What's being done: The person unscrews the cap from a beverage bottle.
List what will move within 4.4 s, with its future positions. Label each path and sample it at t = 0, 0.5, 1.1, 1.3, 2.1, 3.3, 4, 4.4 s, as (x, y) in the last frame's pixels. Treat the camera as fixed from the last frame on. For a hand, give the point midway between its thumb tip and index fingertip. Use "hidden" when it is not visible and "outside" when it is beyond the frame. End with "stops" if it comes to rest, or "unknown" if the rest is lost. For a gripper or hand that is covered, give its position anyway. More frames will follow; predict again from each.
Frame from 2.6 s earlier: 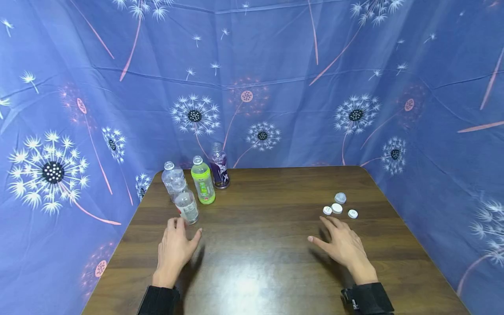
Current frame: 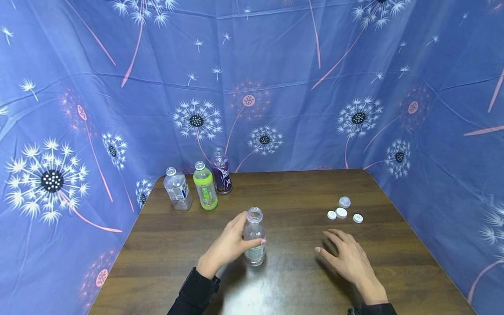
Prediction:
small clear wide-mouth bottle with pale label: (254, 239) (264, 245) stops
wide white bottle cap: (341, 213) (341, 213) (341, 213) (341, 213) (341, 213) (337, 211) (336, 205) (328, 199)
left hand: (262, 231) (273, 241) (273, 246) stops
right hand: (323, 242) (321, 241) (326, 231) (331, 224) (344, 210) (342, 217) (337, 205) (328, 197)

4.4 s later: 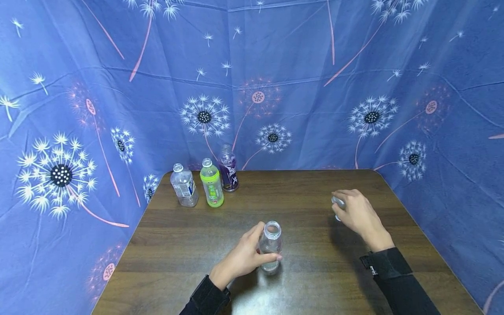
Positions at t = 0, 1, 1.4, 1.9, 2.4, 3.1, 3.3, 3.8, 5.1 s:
wide white bottle cap: (338, 201) (304, 202) (285, 214) (272, 228) stops
right hand: (338, 199) (302, 201) (282, 212) (266, 229) (267, 232) (265, 230) (263, 231) (268, 244) (263, 234)

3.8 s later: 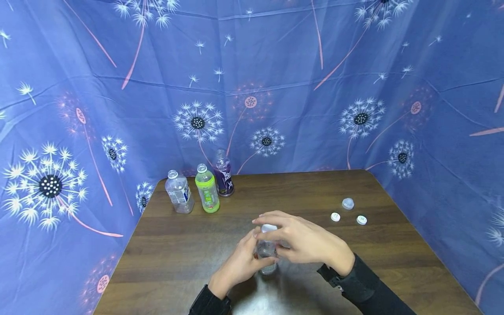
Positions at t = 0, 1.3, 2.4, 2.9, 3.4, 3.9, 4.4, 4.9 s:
right hand: (266, 247) (260, 237) (265, 241) (265, 239) (267, 243) (266, 243) (265, 241) (262, 239)

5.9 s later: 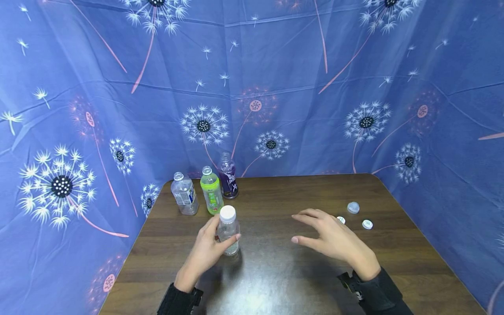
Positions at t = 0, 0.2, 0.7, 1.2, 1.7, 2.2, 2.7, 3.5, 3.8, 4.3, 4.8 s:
small clear wide-mouth bottle with pale label: (229, 233) (213, 229) (187, 224) (171, 222) (163, 221) (160, 221) (161, 221) (167, 219) stops
wide white bottle cap: (228, 213) (210, 209) (172, 206) (154, 205) (144, 205) stops
left hand: (235, 227) (218, 224) (185, 218) (164, 215) (154, 218) (152, 218) (150, 218) (145, 200) (154, 194) (173, 181) (179, 183)
right hand: (295, 231) (301, 231) (317, 232) (329, 235) (333, 237) (333, 238) (334, 240) (334, 242) (335, 243) (337, 244) (340, 247)

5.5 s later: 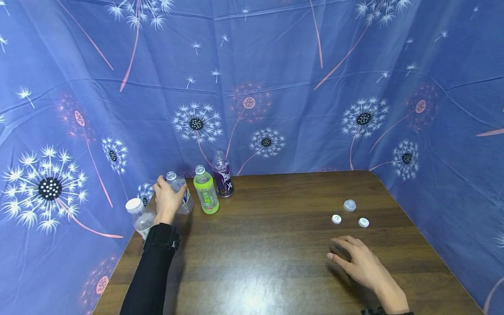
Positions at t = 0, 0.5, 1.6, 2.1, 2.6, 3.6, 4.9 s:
clear bottle with blue and white label: (180, 193) (181, 194) (199, 208) (234, 222) (258, 231) (272, 244) (272, 243)
left hand: (171, 182) (175, 183) (197, 196) (236, 212) (261, 222) (276, 238) (277, 238)
right hand: (333, 250) (333, 249) (333, 246) (336, 248) (337, 249) (335, 241) (355, 219)

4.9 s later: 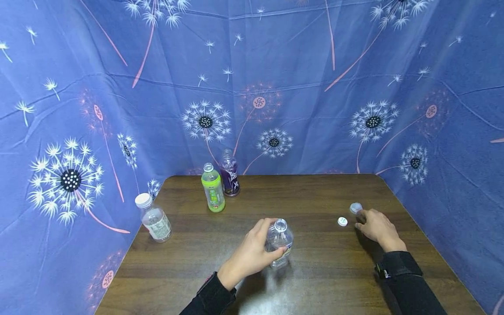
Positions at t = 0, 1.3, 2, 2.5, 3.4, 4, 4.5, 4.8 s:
small white bottle cap with printed top: hidden (368, 220) (354, 204) (328, 203) (282, 215) (278, 224) stops
right hand: (362, 223) (370, 221) (355, 203) (329, 202) (281, 218) (279, 227) stops

